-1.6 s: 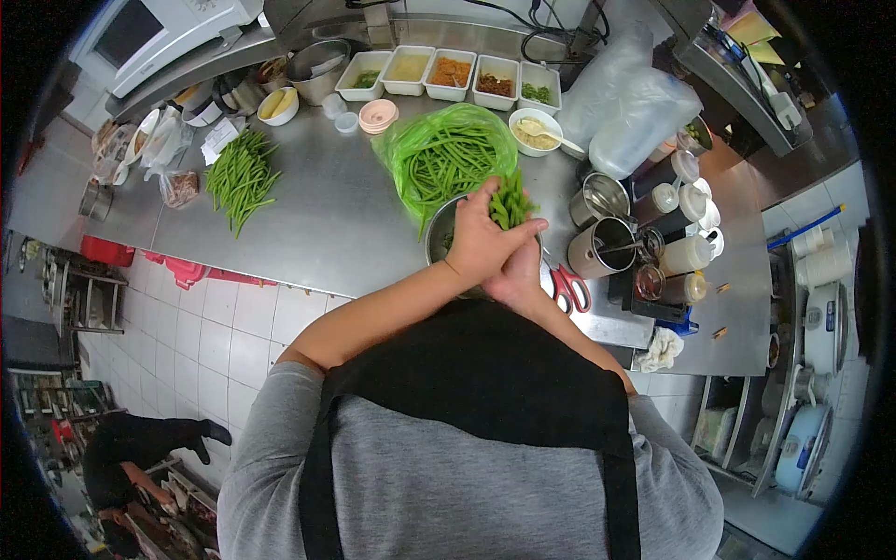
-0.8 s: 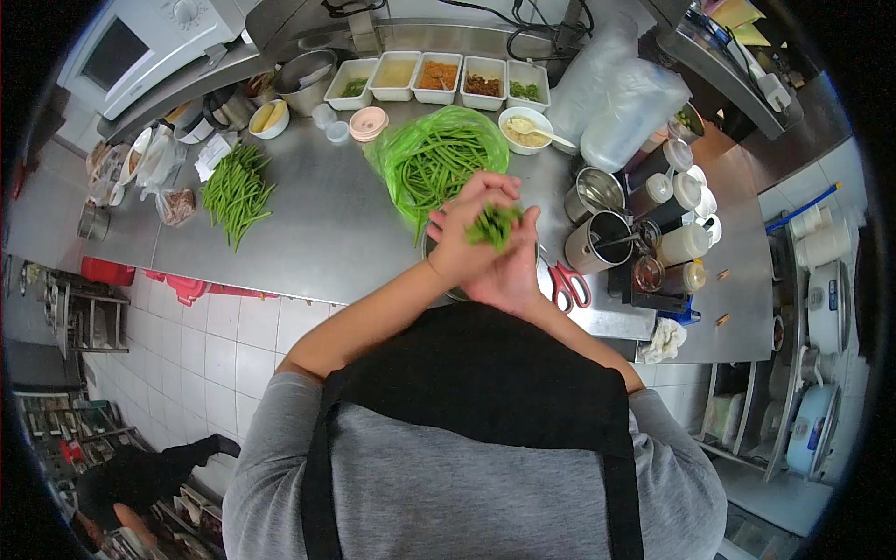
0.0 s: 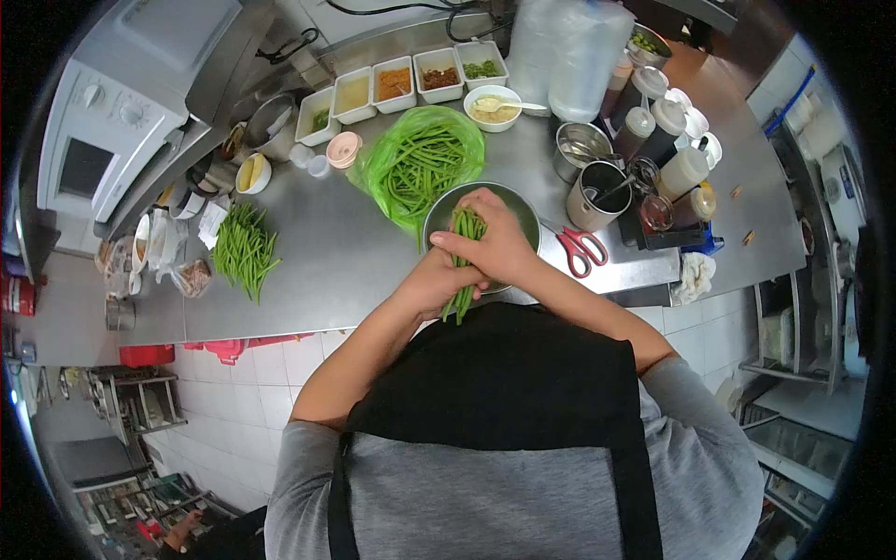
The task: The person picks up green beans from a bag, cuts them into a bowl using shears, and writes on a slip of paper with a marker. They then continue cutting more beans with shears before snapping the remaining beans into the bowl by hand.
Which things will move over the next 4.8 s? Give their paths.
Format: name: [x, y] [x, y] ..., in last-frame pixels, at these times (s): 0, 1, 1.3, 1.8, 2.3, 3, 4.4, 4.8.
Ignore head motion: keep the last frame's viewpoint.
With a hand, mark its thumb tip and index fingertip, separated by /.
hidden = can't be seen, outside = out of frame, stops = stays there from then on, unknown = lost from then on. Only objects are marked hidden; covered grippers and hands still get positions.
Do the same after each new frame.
bunch of green beans: [465, 252] [452, 248] [446, 234] [450, 243] [449, 242] [429, 239] [446, 250] [448, 253]
red-handled kitchen shears: [568, 239] [593, 262] [582, 277] [526, 270] [543, 267] [551, 257] [545, 270] [537, 276]
left hand: [487, 278]/[491, 255] [471, 249]/[470, 237] [467, 231]/[459, 219] [470, 247]/[461, 232] [462, 257]/[451, 239] [449, 241]/[445, 232] [472, 256]/[468, 251] [476, 259]/[473, 253]
right hand: [450, 233]/[457, 212] [611, 285]/[615, 276] [598, 308]/[601, 300] [551, 297]/[550, 290] [563, 294]/[576, 282] [571, 287]/[581, 276] [570, 298]/[575, 292] [563, 307]/[571, 296]

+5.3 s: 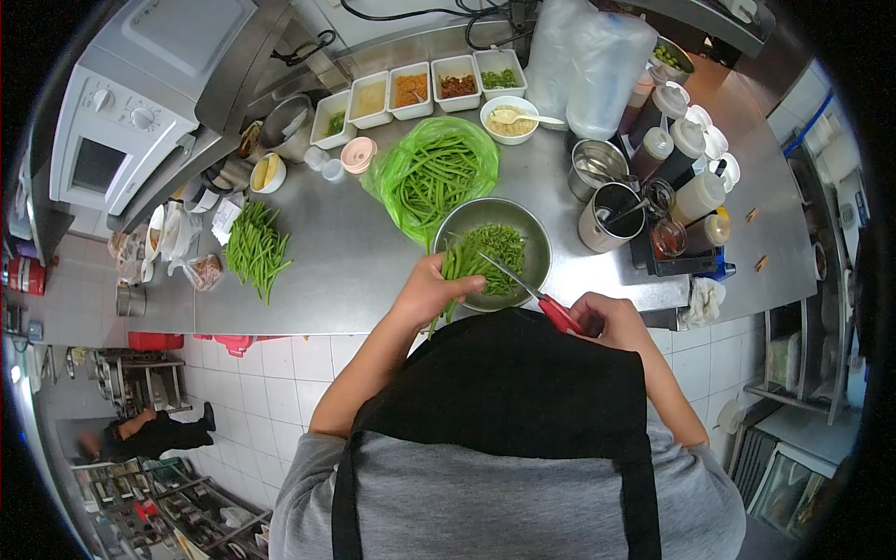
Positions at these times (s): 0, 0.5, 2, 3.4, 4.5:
bunch of green beans: [458, 272] [470, 281] [464, 278] [477, 284] [251, 225]
red-handled kitchen shears: [543, 300] [545, 297] [547, 300] [550, 296] [590, 264]
left hand: [481, 282]/[479, 274] [488, 293]/[485, 286] [488, 290]/[489, 278] [491, 303]/[494, 299] [250, 217]/[232, 216]
right hand: [566, 334]/[576, 322] [570, 324]/[575, 317] [570, 331]/[580, 316] [568, 322]/[570, 318] [588, 302]/[587, 278]

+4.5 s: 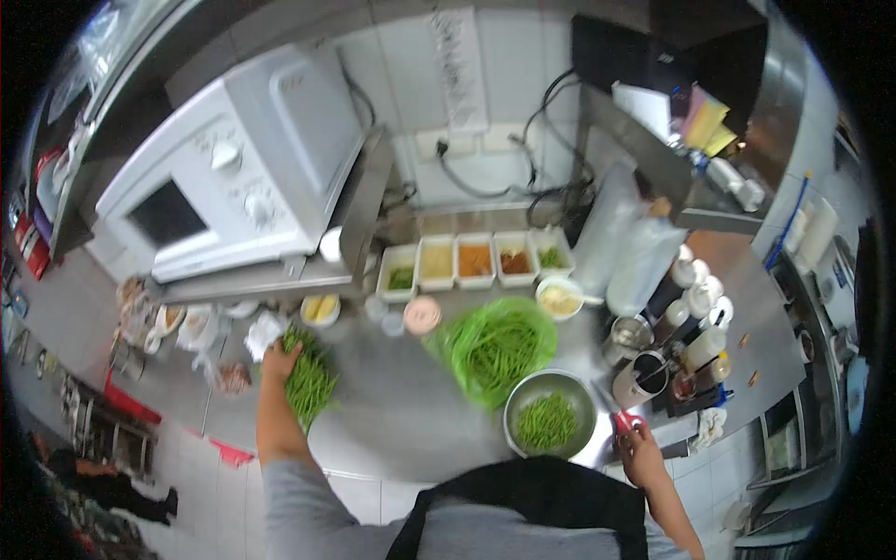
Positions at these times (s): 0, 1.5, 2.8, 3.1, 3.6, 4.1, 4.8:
white paper slip: [265, 335] [426, 443] [404, 412] [400, 412] [400, 412] [396, 416] [396, 417]
black marker: hidden hidden [771, 311] [562, 475] [581, 456] [435, 418] [437, 422]
black marker cap: hidden hidden [750, 312] [543, 486] [434, 449] [373, 421] [372, 420]
left hand: [299, 345]/[276, 336] [434, 462]/[423, 442] [420, 432]/[404, 415] [560, 490]/[545, 466] [406, 454]/[406, 442] [402, 444]/[394, 414] [402, 445]/[394, 414]
right hand: [626, 446]/[625, 428] [559, 432]/[558, 427] [790, 294]/[784, 293] [605, 431]/[583, 450] [656, 424]/[587, 433] [416, 415]/[423, 416] [418, 413]/[426, 420]

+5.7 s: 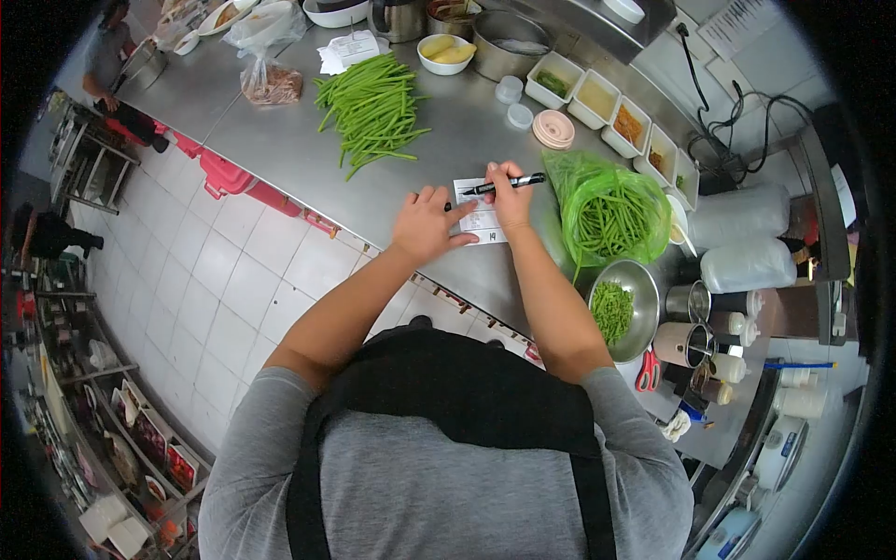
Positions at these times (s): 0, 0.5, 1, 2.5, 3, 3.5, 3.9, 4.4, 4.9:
white paper slip: [480, 210] [479, 210] [479, 210] [529, 232] [529, 232] [504, 210] hidden hidden hidden
black marker: [505, 185] [500, 186] [500, 186] [590, 341] [668, 370] [834, 243] [834, 243] [834, 243] hidden
black marker cap: [448, 207] [448, 206] [447, 207] [527, 314] [653, 359] [779, 292] [830, 249] [830, 249] hidden
left hand: [470, 238]/[474, 207] [470, 239]/[474, 207] [470, 240]/[471, 207] [589, 357]/[578, 344] [694, 330]/[685, 302] [496, 205]/[493, 165] unknown
right hand: [490, 163]/[493, 181] [480, 171]/[485, 185] [481, 170]/[485, 183] [630, 385]/[642, 383] [726, 415]/[732, 415] [759, 370]/[753, 377] [763, 377]/[768, 377] [761, 411]/[763, 411] unknown

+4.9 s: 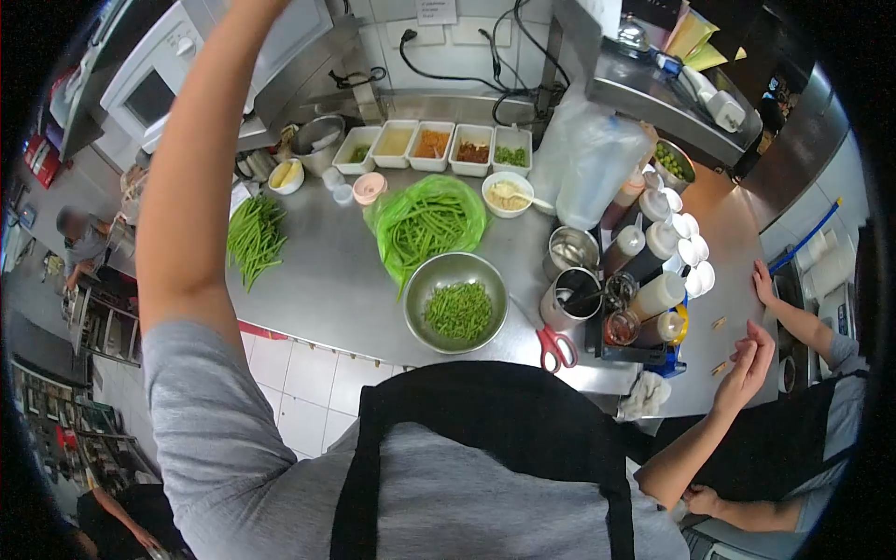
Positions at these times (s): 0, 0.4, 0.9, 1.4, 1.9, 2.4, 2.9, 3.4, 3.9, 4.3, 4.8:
green plastic bag of beans: [426, 224] [426, 224] [424, 229] [423, 213] [416, 217] [408, 221] [396, 212] stops

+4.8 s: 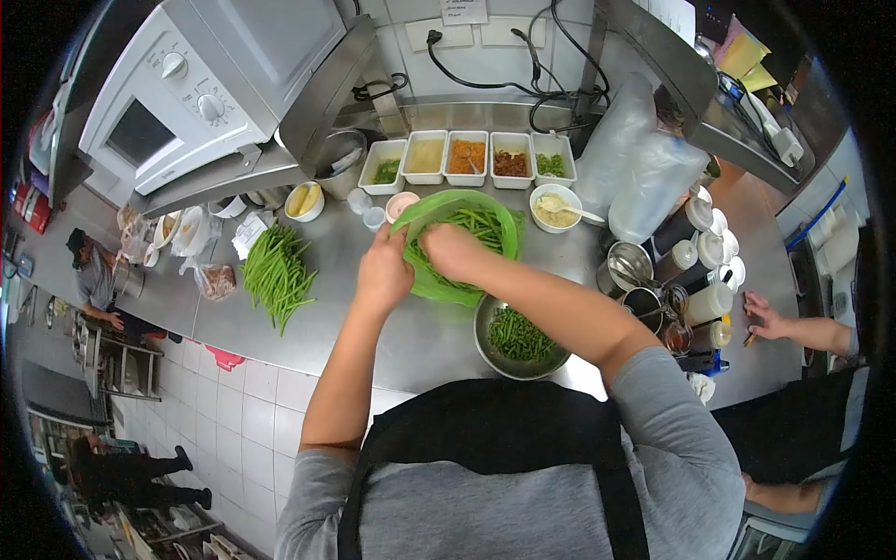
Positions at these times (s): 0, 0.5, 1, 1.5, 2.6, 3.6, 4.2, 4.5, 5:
green plastic bag of beans: [458, 245] [443, 244] [441, 247] [438, 256] [442, 258] [453, 249] [459, 253] [468, 251] [447, 271]
bunch of green beans: hidden hidden hidden hidden hidden [467, 198] [495, 183] [508, 182] [468, 193]
left hand: [397, 261]/[405, 227] [384, 253]/[389, 221] [384, 262]/[387, 223] [407, 258]/[404, 227] [418, 257]/[411, 220] [430, 227]/[423, 200] [424, 211]/[416, 222] [431, 232]/[418, 229] [479, 231]/[442, 176]
right hand: [434, 251]/[432, 251] [438, 246]/[441, 242] [436, 247]/[438, 231] [467, 258]/[435, 228] [454, 248]/[439, 237] [470, 219]/[462, 191] [481, 196]/[477, 180] [493, 182]/[487, 174] [449, 203]/[447, 183]

